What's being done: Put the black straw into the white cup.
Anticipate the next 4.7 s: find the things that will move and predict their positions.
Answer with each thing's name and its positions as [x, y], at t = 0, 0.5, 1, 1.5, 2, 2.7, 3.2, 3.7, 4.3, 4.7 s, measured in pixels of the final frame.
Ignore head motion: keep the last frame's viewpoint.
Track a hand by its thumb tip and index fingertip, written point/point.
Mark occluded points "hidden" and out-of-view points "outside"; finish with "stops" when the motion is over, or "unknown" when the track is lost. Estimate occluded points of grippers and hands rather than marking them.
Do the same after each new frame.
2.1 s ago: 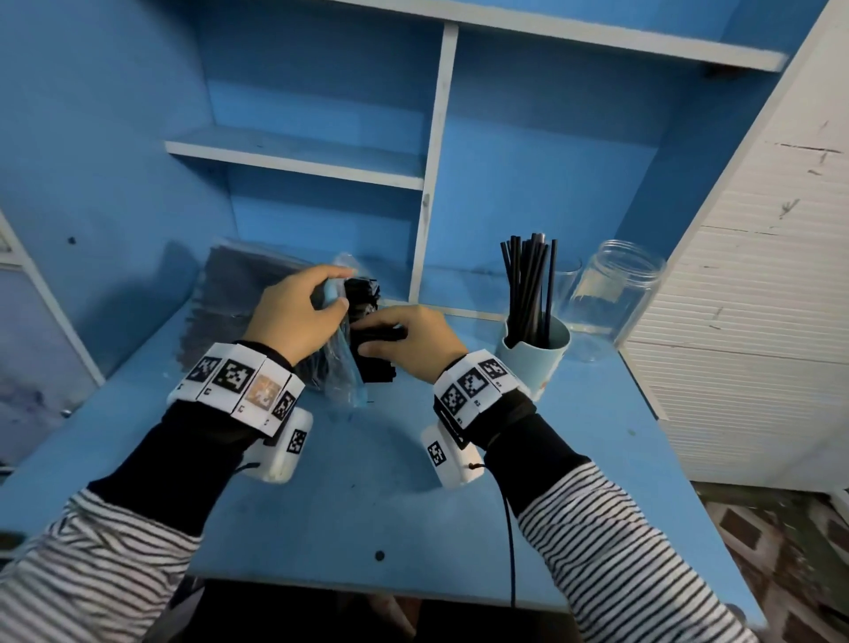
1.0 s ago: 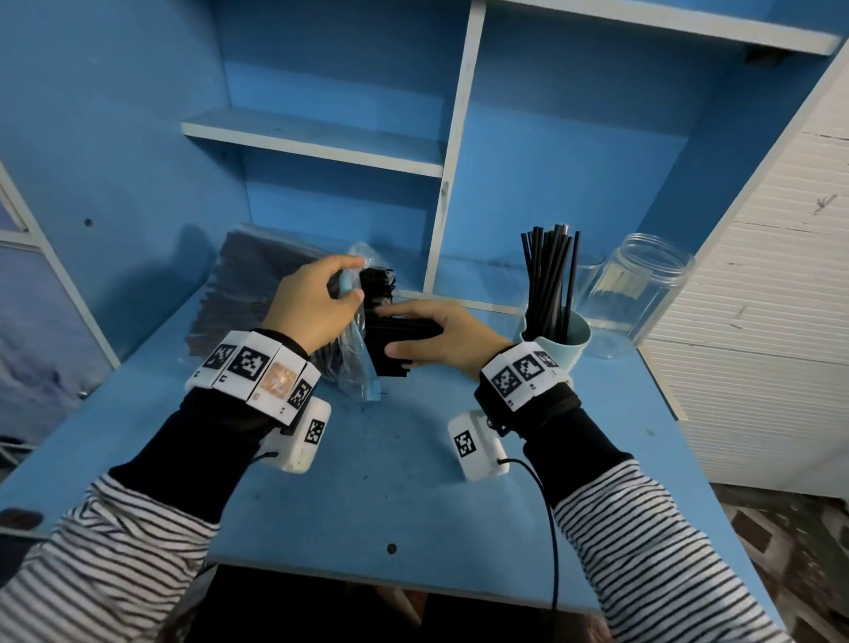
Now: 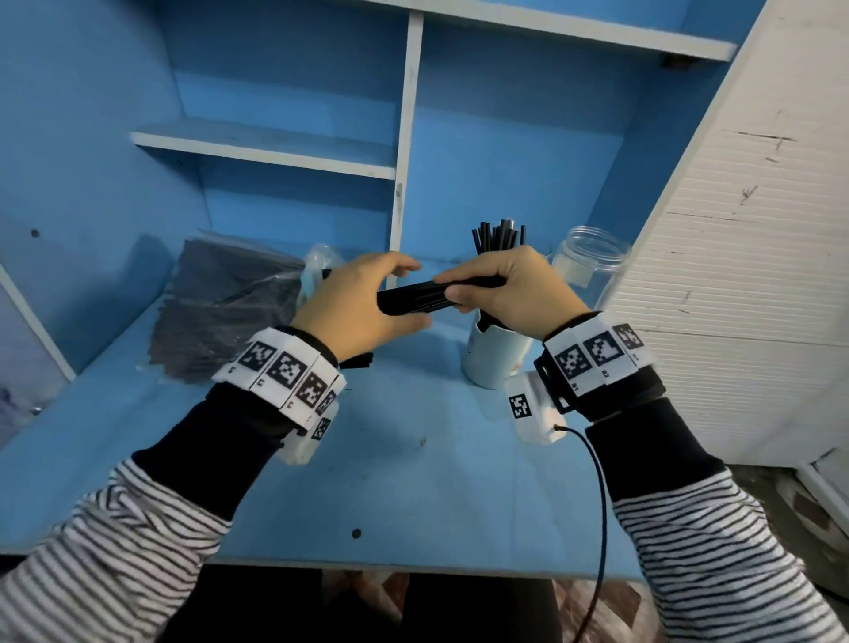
bundle of black straws: [414, 298] [462, 269] [439, 335] [454, 311] [569, 258] [538, 263] [509, 281] hidden hidden hidden
left hand: [429, 315]/[420, 267] [489, 275]/[448, 303] [470, 340]/[463, 358] [493, 333]/[472, 361] [535, 338]/[502, 296] [516, 350]/[498, 307] [528, 346]/[500, 307] [471, 330]/[462, 293] [329, 301]/[331, 271] [320, 301]/[327, 269]
right hand: [451, 288]/[437, 275] [490, 197]/[496, 156] [432, 275]/[413, 263] [429, 304]/[455, 232] [538, 242]/[544, 265] [519, 254]/[546, 267] [503, 283]/[515, 277] [515, 254]/[530, 257] [335, 367]/[331, 331] [337, 354]/[334, 330]

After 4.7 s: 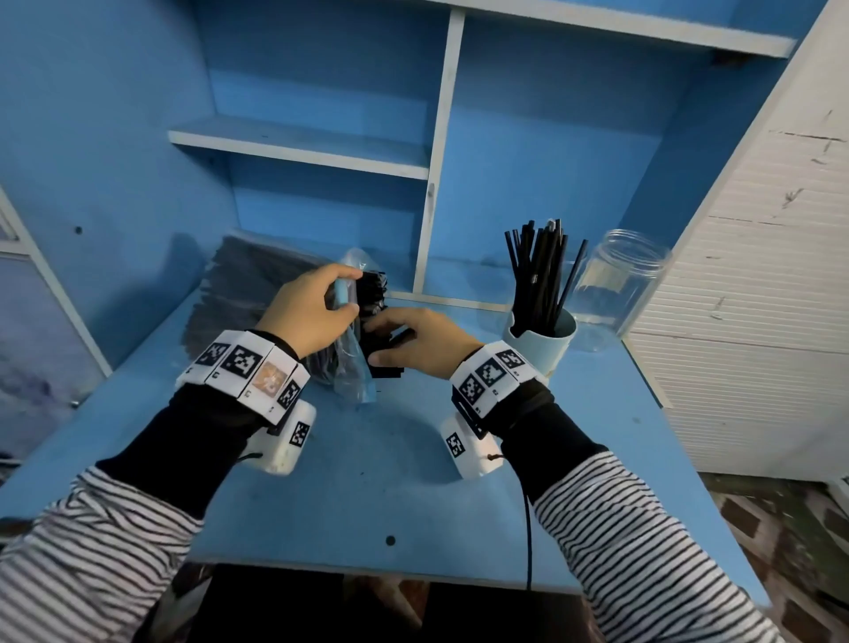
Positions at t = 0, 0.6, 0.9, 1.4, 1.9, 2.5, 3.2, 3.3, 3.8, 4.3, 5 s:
bundle of black straws: [387, 339] [373, 335] [387, 328] [385, 328] [389, 322] [411, 321] [473, 286] [481, 269] [486, 342] [475, 344] [482, 320]
clear plastic bag of black straws: [265, 308] [264, 307] [264, 309] [262, 310] [268, 309] [270, 308] [283, 313] stops
left hand: [353, 302]/[360, 270] [339, 299]/[350, 259] [332, 297]/[342, 254] [335, 300]/[343, 257] [368, 288]/[347, 255] [362, 294]/[353, 257] [488, 304]/[460, 309] [503, 282]/[467, 294] [519, 338]/[511, 358] [519, 350]/[500, 367] [525, 343]/[499, 368]
right hand: [369, 356]/[365, 331] [358, 351]/[356, 322] [388, 330]/[380, 312] [388, 336]/[380, 315] [395, 319]/[388, 303] [451, 310]/[440, 296] [510, 263]/[498, 242] [519, 224]/[519, 183] [473, 268]/[456, 257] [471, 275]/[466, 246] [488, 286]/[539, 197]

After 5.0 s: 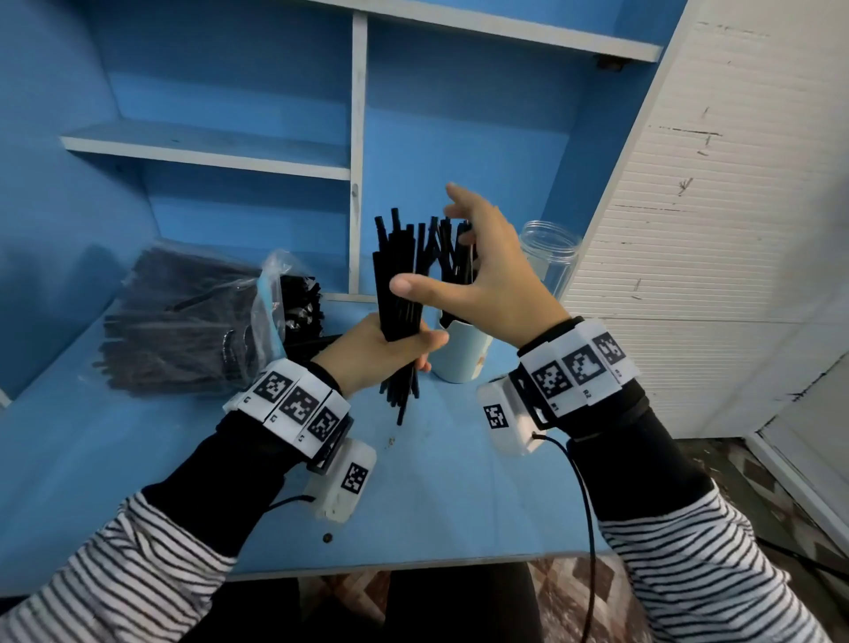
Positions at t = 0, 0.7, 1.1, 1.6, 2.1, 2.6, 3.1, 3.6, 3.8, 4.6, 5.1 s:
bundle of black straws: [401, 313] [535, 205] [509, 227] [486, 273] hidden hidden hidden hidden hidden hidden hidden
clear plastic bag of black straws: [206, 322] [206, 322] [206, 322] [206, 322] [206, 322] [206, 322] [199, 317] [192, 319] stops
left hand: [446, 332]/[423, 358] [502, 308]/[451, 256] [496, 336]/[461, 290] [494, 338]/[495, 303] [498, 334]/[495, 293] [468, 338]/[417, 278] [293, 280]/[299, 252] [269, 309]/[279, 267] [263, 308]/[267, 265] [262, 299]/[262, 251] [264, 299]/[262, 252]
right hand: [396, 278]/[443, 192] [503, 192]/[520, 212] [485, 219]/[513, 232] [467, 278]/[482, 286] [470, 282]/[472, 270] [512, 271]/[502, 267] [449, 303]/[420, 306] [352, 351]/[346, 339] [312, 353]/[306, 334] [292, 342]/[290, 319] [299, 342]/[292, 313]

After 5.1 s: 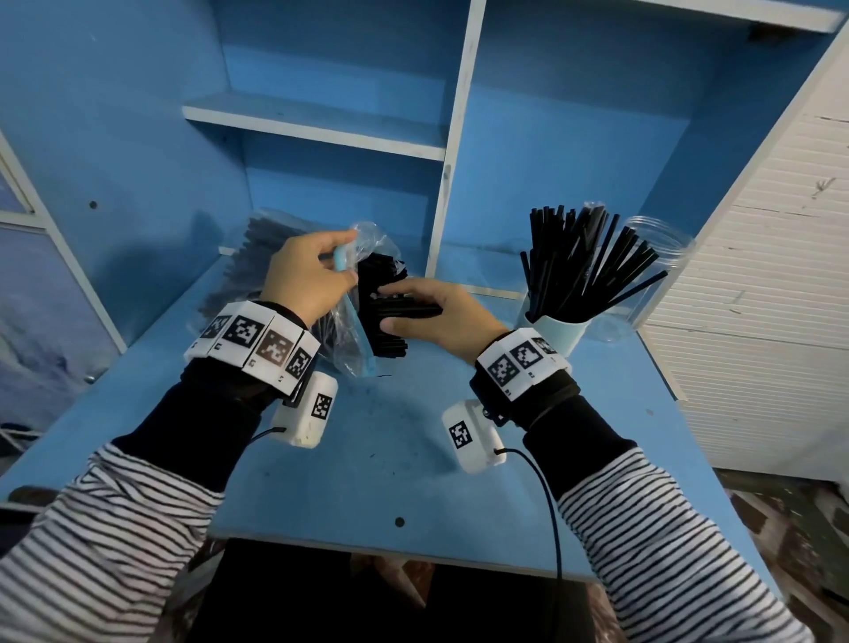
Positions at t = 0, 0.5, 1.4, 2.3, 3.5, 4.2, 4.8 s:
bundle of black straws: [402, 308] [420, 310] [490, 272] [500, 338] [545, 351] [635, 231] [633, 218]
clear plastic bag of black straws: [281, 285] [281, 284] [296, 294] stops
left hand: [353, 276]/[354, 229] [355, 274]/[355, 228] [501, 286]/[474, 296] [532, 319]/[526, 341] [591, 403]/[554, 404] [577, 341]/[558, 291] [564, 344]/[564, 300]
right hand: [384, 323]/[379, 293] [446, 307]/[438, 284] [528, 235]/[523, 201] [495, 251]/[482, 240] [524, 314]/[540, 322] [628, 182]/[646, 203] [626, 172]/[665, 197]

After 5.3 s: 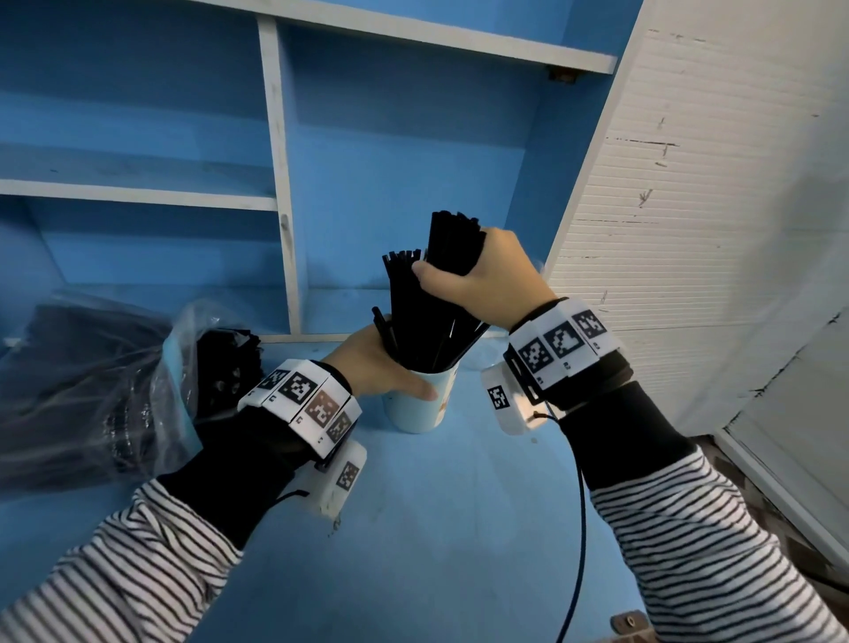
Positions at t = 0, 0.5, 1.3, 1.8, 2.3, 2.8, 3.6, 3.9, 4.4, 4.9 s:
bundle of black straws: [444, 292] [427, 290] [419, 298] hidden hidden hidden hidden hidden hidden hidden
bundle of black straws: hidden hidden hidden hidden hidden hidden [230, 422] [235, 426] [236, 428] [244, 406]
clear plastic bag of black straws: [111, 395] [111, 395] [111, 395] [111, 395] [111, 395] [84, 392] [76, 399] [72, 401] [65, 404] [51, 407]
left hand: [438, 393]/[431, 341] [443, 397]/[442, 341] [442, 398]/[436, 343] [445, 394]/[430, 342] [269, 338]/[285, 317] [180, 382]/[191, 338] [181, 375]/[184, 333] [184, 375]/[185, 333] [182, 374]/[183, 332] [177, 372]/[179, 331]
right hand: [418, 263]/[468, 273] [408, 280]/[424, 263] [393, 260]/[399, 188] [393, 278]/[386, 247] [328, 284]/[319, 274] [206, 466]/[209, 412] [239, 421]/[230, 395] [229, 444]/[206, 414] [232, 455]/[215, 409] [266, 407]/[247, 389]

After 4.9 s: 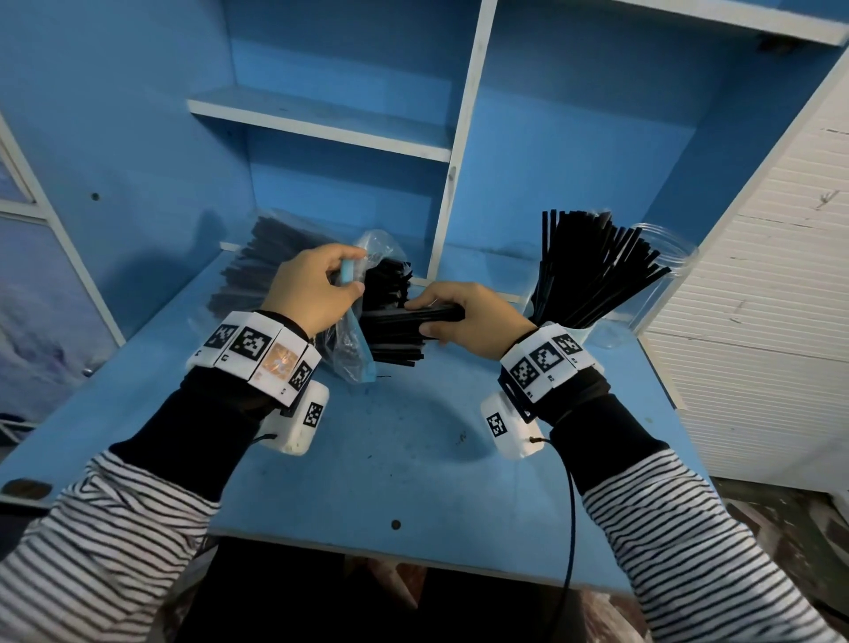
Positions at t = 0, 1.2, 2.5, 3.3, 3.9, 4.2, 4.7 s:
bundle of black straws: [405, 322] [437, 328] [469, 324] [525, 296] [513, 353] [519, 354] [558, 357]
clear plastic bag of black straws: [285, 286] [310, 295] stops
few loose black straws: hidden hidden [489, 355] [477, 451] stops
left hand: [361, 283]/[365, 251] [447, 349]/[468, 304] [455, 351]/[456, 320] [556, 321]/[539, 325] [554, 352]/[549, 336] [557, 374]/[536, 382] [609, 399]/[575, 413]
right hand: [421, 327]/[410, 308] [444, 336]/[431, 310] [509, 327]/[493, 309] [554, 216]/[559, 143] [512, 276]/[494, 267] [517, 293]/[513, 274] [539, 346]/[542, 292]

